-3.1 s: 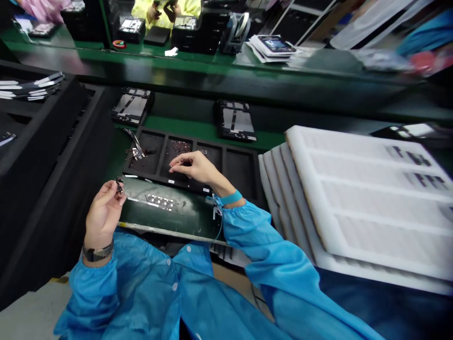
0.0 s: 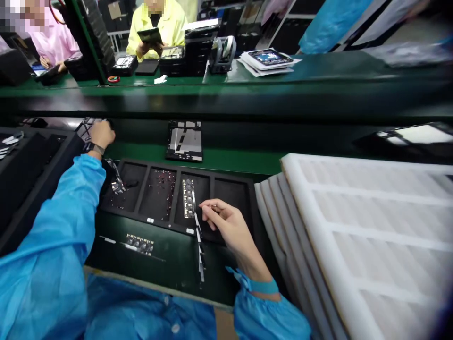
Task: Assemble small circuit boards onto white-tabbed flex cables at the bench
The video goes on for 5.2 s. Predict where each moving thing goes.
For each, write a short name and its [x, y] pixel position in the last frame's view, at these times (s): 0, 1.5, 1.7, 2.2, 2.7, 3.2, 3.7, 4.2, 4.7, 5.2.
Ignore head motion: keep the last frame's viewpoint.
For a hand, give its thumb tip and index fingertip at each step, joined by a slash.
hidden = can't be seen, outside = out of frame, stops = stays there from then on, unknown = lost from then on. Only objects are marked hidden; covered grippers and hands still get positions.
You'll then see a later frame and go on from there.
white-tabbed flex cable with small circuit board: hidden [175, 141] [166, 149] [122, 169] stops
right hand: [201, 205]/[200, 207] [195, 203]/[194, 206] [197, 206]/[198, 198] [176, 208]/[186, 206] [166, 208]/[171, 206] [168, 213]/[171, 204] [165, 210]/[169, 207] [167, 215]/[168, 204] [170, 214]/[170, 205] [167, 210]/[171, 206]

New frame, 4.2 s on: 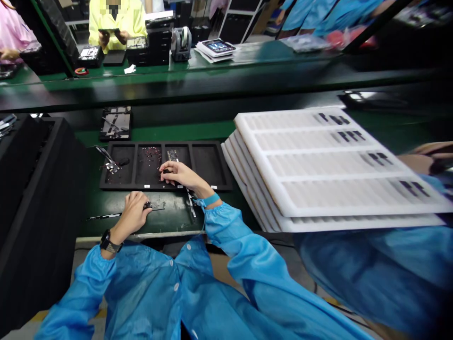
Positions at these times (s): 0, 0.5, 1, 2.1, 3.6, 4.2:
white-tabbed flex cable with small circuit board: [148, 206] [148, 206] hidden [149, 179] [151, 179] [155, 183]
left hand: [149, 207]/[150, 207] [151, 208]/[149, 206] [149, 208]/[151, 209] [157, 175]/[159, 177] [159, 176]/[160, 177] [158, 171]/[153, 171]

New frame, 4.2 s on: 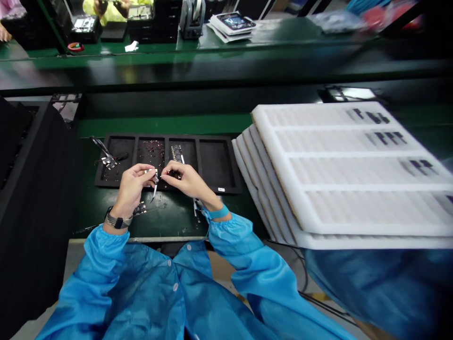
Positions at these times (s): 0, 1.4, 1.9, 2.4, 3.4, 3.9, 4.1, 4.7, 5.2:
white-tabbed flex cable with small circuit board: [156, 184] [161, 194] [160, 194] [158, 193] [158, 189] stops
left hand: [159, 171]/[154, 170] [166, 174]/[158, 174] [169, 175]/[161, 173] [166, 175]/[158, 174] [159, 170]/[154, 170] [156, 167]/[151, 168] stops
right hand: [161, 176]/[163, 179] [162, 178]/[165, 180] [161, 177]/[166, 179] [161, 178]/[163, 178] [158, 181]/[161, 169] [159, 173]/[158, 169] [158, 172]/[160, 168] [162, 167]/[160, 169] [157, 173]/[155, 174]

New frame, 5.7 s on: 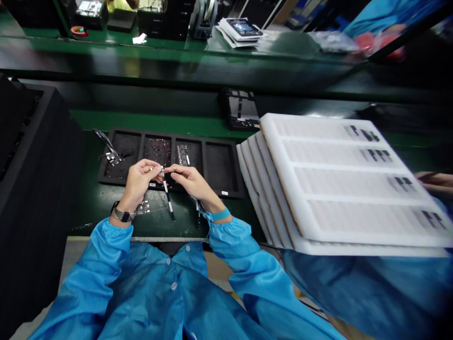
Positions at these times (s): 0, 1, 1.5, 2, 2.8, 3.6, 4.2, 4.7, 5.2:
white-tabbed flex cable with small circuit board: [166, 187] [139, 179] [127, 170] [106, 172] [135, 144] [157, 156] stops
left hand: [166, 167]/[158, 167] [131, 153]/[126, 153] [122, 150]/[119, 151] [111, 146]/[112, 153] [127, 152]/[120, 150] [155, 163]/[149, 159] [158, 164]/[152, 160] stops
right hand: [167, 174]/[161, 176] [185, 162]/[185, 157] [155, 159]/[157, 158] [153, 162]/[152, 161] [166, 164]/[168, 167] [160, 171]/[161, 172] stops

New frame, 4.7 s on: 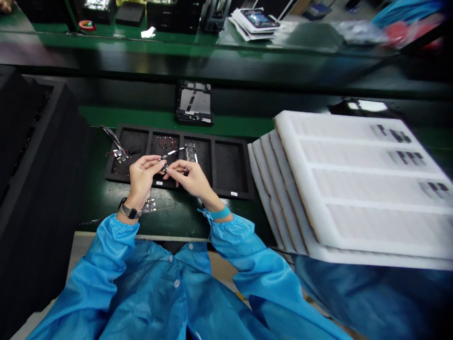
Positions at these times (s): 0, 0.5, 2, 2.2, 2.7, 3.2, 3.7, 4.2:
white-tabbed flex cable with small circuit board: [169, 155] [169, 155] hidden [162, 74] stops
right hand: [165, 170]/[167, 174] [165, 169]/[167, 172] [184, 156]/[186, 154] [187, 155]/[186, 154] [180, 161]/[178, 160] [181, 159]/[179, 159] [180, 157]/[178, 158] [173, 159]/[174, 159]

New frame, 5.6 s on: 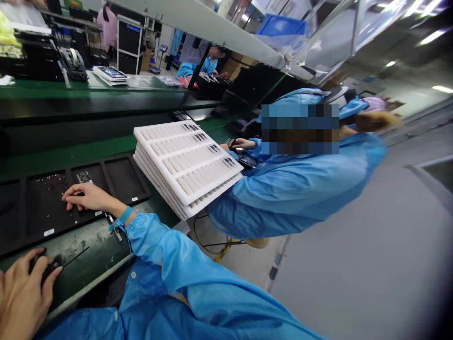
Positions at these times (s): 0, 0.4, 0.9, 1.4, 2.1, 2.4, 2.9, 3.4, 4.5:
white-tabbed flex cable with small circuit board: [48, 267] [48, 267] [48, 267] [41, 265] outside [20, 245] [33, 231] [31, 238] [33, 234]
left hand: [53, 267]/[51, 261] [50, 268]/[49, 263] [49, 266]/[46, 260] [50, 264]/[52, 265] [8, 234]/[5, 237] [42, 210]/[45, 214] [49, 203]/[49, 211] [47, 204]/[49, 212] [53, 207]/[54, 216]
right hand: [64, 199]/[63, 200] [47, 260]/[49, 264] [78, 264]/[68, 263] [77, 269]/[64, 262] [53, 226]/[62, 228] [58, 218]/[58, 223] [57, 219]/[60, 223] [55, 218]/[61, 221] [51, 224]/[65, 225]

